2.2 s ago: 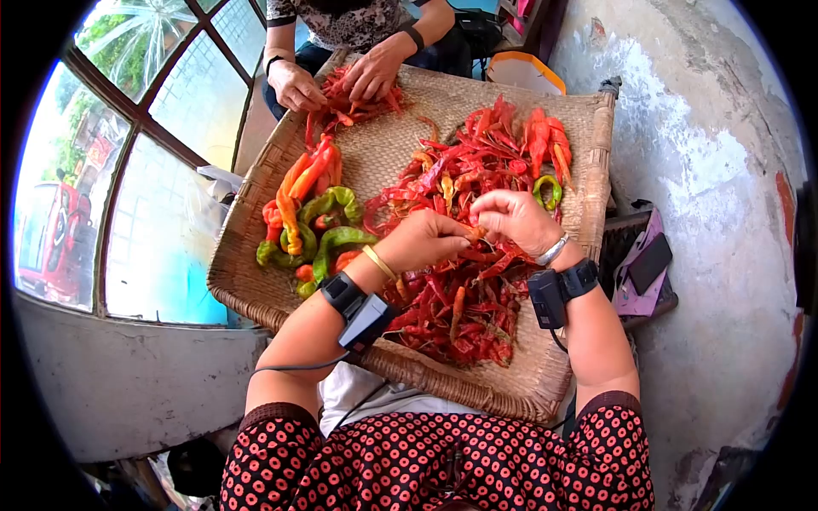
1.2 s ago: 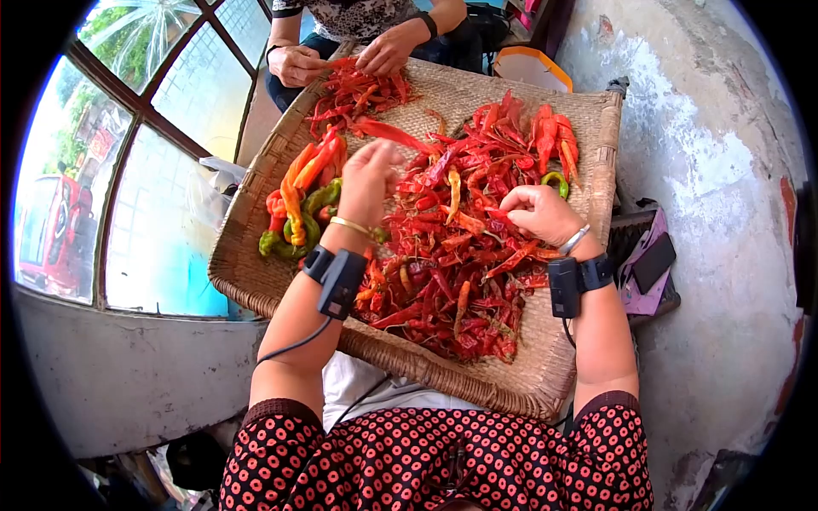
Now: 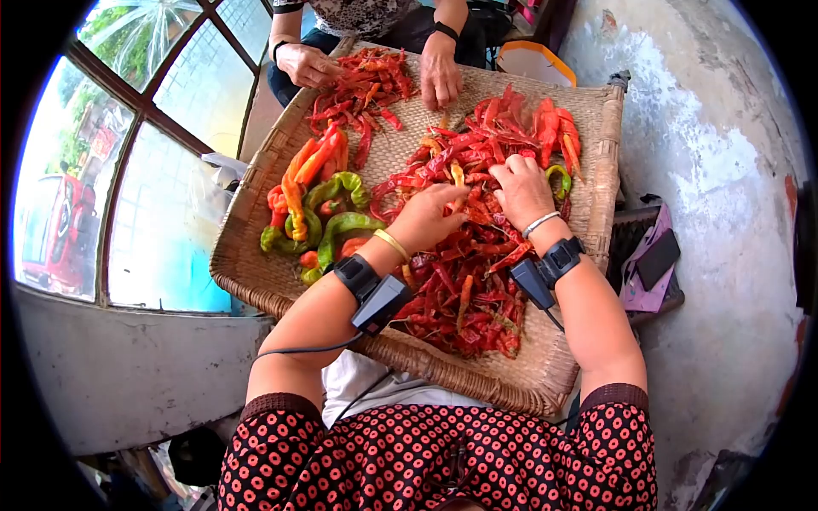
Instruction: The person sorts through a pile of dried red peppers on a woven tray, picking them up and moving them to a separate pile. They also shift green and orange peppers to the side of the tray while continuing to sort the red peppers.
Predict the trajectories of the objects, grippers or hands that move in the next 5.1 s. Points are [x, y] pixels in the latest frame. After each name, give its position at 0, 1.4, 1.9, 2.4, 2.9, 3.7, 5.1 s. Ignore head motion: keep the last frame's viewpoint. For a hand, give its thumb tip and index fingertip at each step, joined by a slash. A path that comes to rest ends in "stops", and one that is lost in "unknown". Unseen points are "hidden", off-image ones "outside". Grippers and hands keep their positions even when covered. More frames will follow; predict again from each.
dried red pepper: hidden [402, 130] [383, 135] [364, 141] [364, 141] [364, 141] hidden
slender dried red pepper: hidden hidden hidden hidden [434, 156] [388, 143] [388, 143]
left hand: [460, 212]/[467, 186] [372, 127]/[391, 129] [335, 117]/[353, 119] [457, 211]/[464, 195] [431, 161]/[440, 158] [472, 200]/[477, 181] [439, 194]/[436, 182]
right hand: [500, 190]/[496, 169] [503, 186]/[506, 164] [486, 200]/[487, 169] [482, 224]/[479, 197] [493, 218]/[493, 210] [506, 190]/[494, 177] [482, 214]/[481, 200]

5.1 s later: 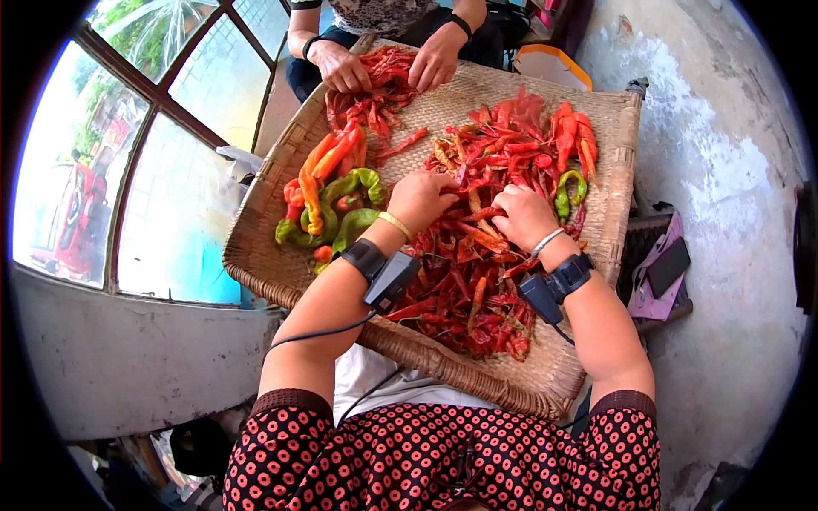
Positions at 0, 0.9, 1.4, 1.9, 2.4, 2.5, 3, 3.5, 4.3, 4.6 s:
dried red pepper: hidden hidden hidden hidden [413, 205] [404, 152] [405, 132] stops
broad dried red pepper: hidden hidden hidden hidden hidden hidden [530, 166] [500, 180] hidden hidden
left hand: [455, 195]/[452, 183] [482, 225]/[479, 222] [404, 149]/[387, 161] [423, 200]/[405, 197] [421, 188]/[414, 199] [403, 146]/[406, 154] [493, 215]/[494, 199] [494, 205]/[495, 207] [378, 120]/[387, 122] [476, 199]/[481, 194]
right hand: [497, 216]/[496, 203] [496, 215]/[494, 202] [510, 201]/[515, 192] [518, 218]/[524, 208] [525, 211]/[518, 199] [526, 208]/[518, 194] [526, 176]/[534, 141] [507, 186]/[512, 148] [488, 212]/[488, 209] [481, 220]/[480, 218]

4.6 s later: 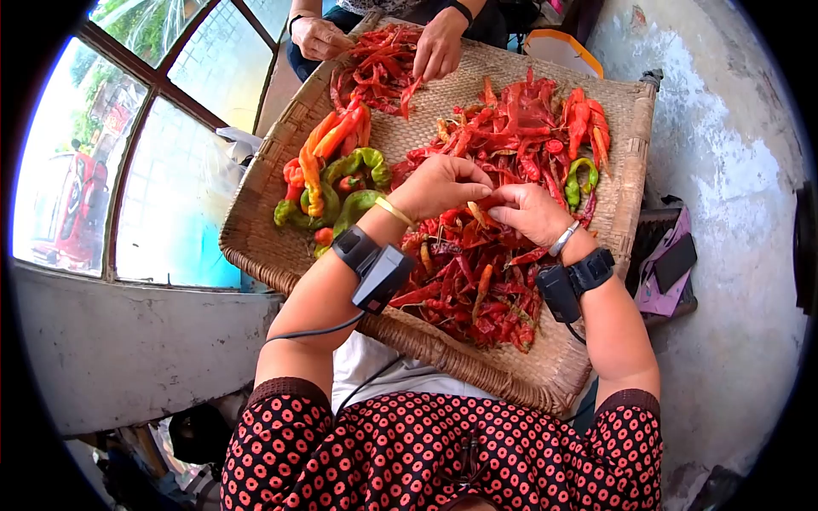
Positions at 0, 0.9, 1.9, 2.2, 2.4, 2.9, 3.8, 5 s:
pale yellow dried pepper: [477, 212] [477, 212] [477, 212] [477, 212] [477, 212] [459, 185] [484, 221] [484, 221]
orange-red dried pepper: [498, 222] [498, 222] [498, 222] [498, 222] [490, 216] [523, 161] [396, 123] [413, 95]
thin dried red pepper: hidden hidden hidden [473, 167] [421, 145] [408, 136] hidden hidden
left hand: [485, 183]/[491, 178] [454, 202]/[444, 194] [439, 137]/[441, 129] [487, 177]/[485, 180] [423, 113]/[429, 122] [462, 192]/[460, 175] [424, 129]/[429, 128] [410, 127]/[398, 117]
right hand: [490, 205]/[489, 203] [526, 200]/[524, 196] [520, 172]/[517, 164] [497, 191]/[495, 186] [498, 206]/[501, 195] [532, 172]/[529, 166] [507, 185]/[511, 173] [499, 218]/[495, 199]

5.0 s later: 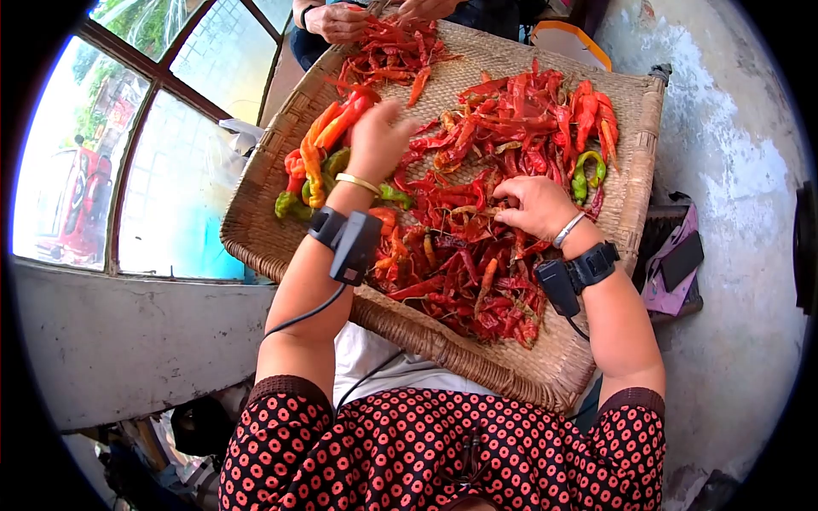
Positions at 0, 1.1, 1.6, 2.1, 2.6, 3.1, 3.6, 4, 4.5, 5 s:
pale yellow dried pepper: [483, 212] [503, 202] [511, 173] hidden hidden hidden hidden hidden hidden hidden
small orange-red pepper: hidden hidden hidden hidden hidden hidden hidden [504, 194] [513, 205] [507, 167]
left hand: [413, 117]/[401, 107] [479, 197]/[496, 181] [419, 120]/[415, 107] [450, 201]/[455, 191] [414, 124]/[411, 117] [487, 191]/[488, 183] [451, 148]/[442, 115] [465, 177]/[474, 153] [471, 226]/[468, 219] [485, 179]/[484, 151]
right hand: [504, 211]/[500, 192] [517, 199]/[514, 188] [538, 170]/[539, 162] [535, 224]/[519, 214] [527, 186]/[523, 185] [509, 171]/[505, 163] [495, 222]/[488, 210] [512, 179]/[508, 172] [517, 199]/[513, 192] [515, 171]/[516, 169]

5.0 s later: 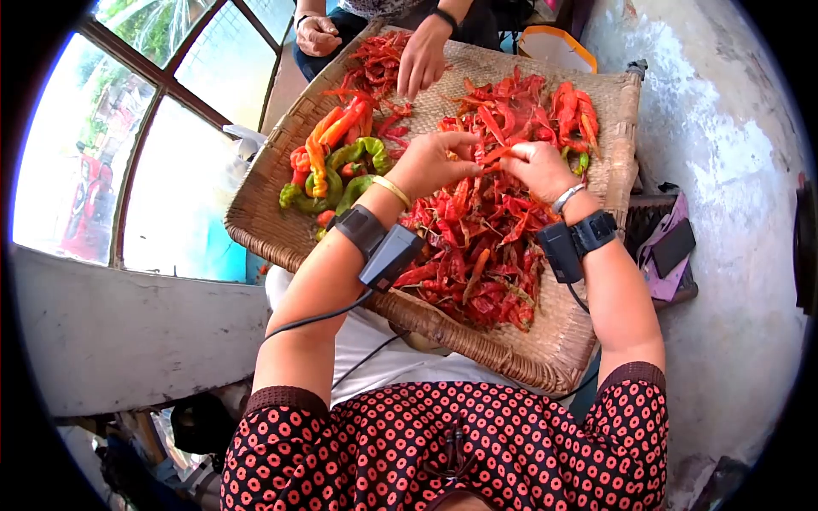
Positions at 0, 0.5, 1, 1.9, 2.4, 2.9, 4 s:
left hand: [474, 166]/[473, 142] [429, 106]/[436, 110] [454, 162]/[454, 157] [397, 103]/[391, 102] [454, 177]/[446, 164] [441, 164]/[434, 157] [416, 137]/[419, 129]
right hand: [502, 159]/[503, 158] [490, 166]/[491, 167] [472, 147]/[489, 146] [466, 174]/[459, 150] [472, 163]/[472, 153] [467, 160]/[471, 138] [498, 157]/[502, 147]

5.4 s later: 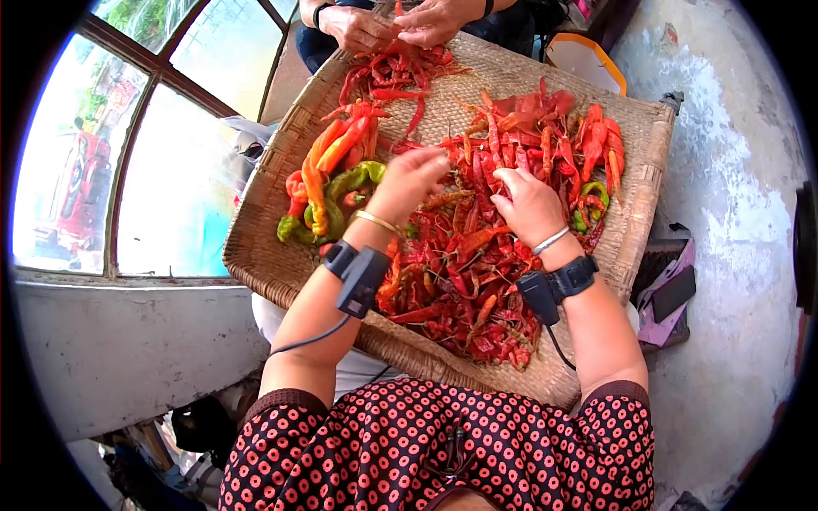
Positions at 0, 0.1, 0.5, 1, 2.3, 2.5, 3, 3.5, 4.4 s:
dried red pepper: hidden hidden hidden [493, 180] [424, 134] [416, 124] [416, 124] hidden hidden
left hand: [444, 157]/[443, 149] [471, 185]/[465, 168] [481, 196]/[482, 194] [445, 156]/[448, 152] [412, 132]/[414, 129] [428, 146]/[423, 132] [449, 192]/[451, 179] [417, 134]/[402, 107] [430, 151]/[418, 128]
right hand: [492, 195]/[498, 177] [489, 195]/[497, 171] [486, 202]/[488, 193] [499, 192]/[504, 194] [493, 201]/[487, 164] [490, 221]/[490, 196] [513, 203]/[512, 195] [521, 192]/[516, 187] [514, 197]/[506, 181]

